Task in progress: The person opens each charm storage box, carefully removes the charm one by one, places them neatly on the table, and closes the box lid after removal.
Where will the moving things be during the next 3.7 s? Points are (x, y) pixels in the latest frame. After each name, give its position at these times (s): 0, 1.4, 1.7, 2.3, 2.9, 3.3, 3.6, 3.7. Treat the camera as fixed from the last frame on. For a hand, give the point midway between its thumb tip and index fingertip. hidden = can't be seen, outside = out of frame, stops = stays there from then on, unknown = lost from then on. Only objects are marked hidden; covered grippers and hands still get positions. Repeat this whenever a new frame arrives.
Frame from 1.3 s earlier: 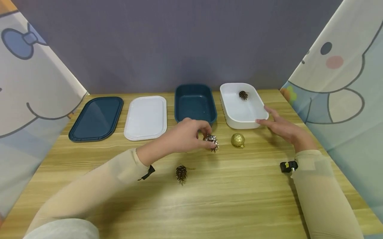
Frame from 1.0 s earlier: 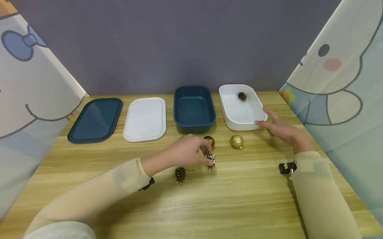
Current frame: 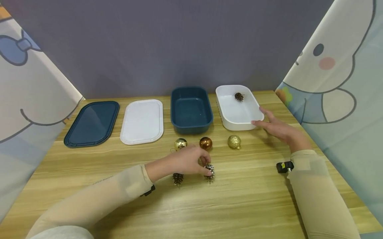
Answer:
left hand: (211, 173) (210, 177) (211, 175) (211, 175) (210, 171) (210, 160) (213, 128) (213, 123)

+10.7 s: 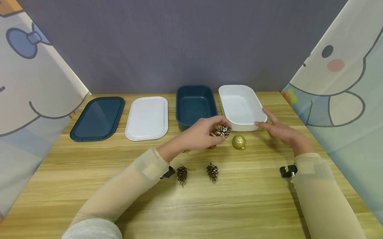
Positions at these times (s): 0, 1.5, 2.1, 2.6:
white-tipped pine cone ornament: (223, 131) (244, 157) (240, 165) hidden
left hand: (230, 134) (249, 160) (243, 166) unknown

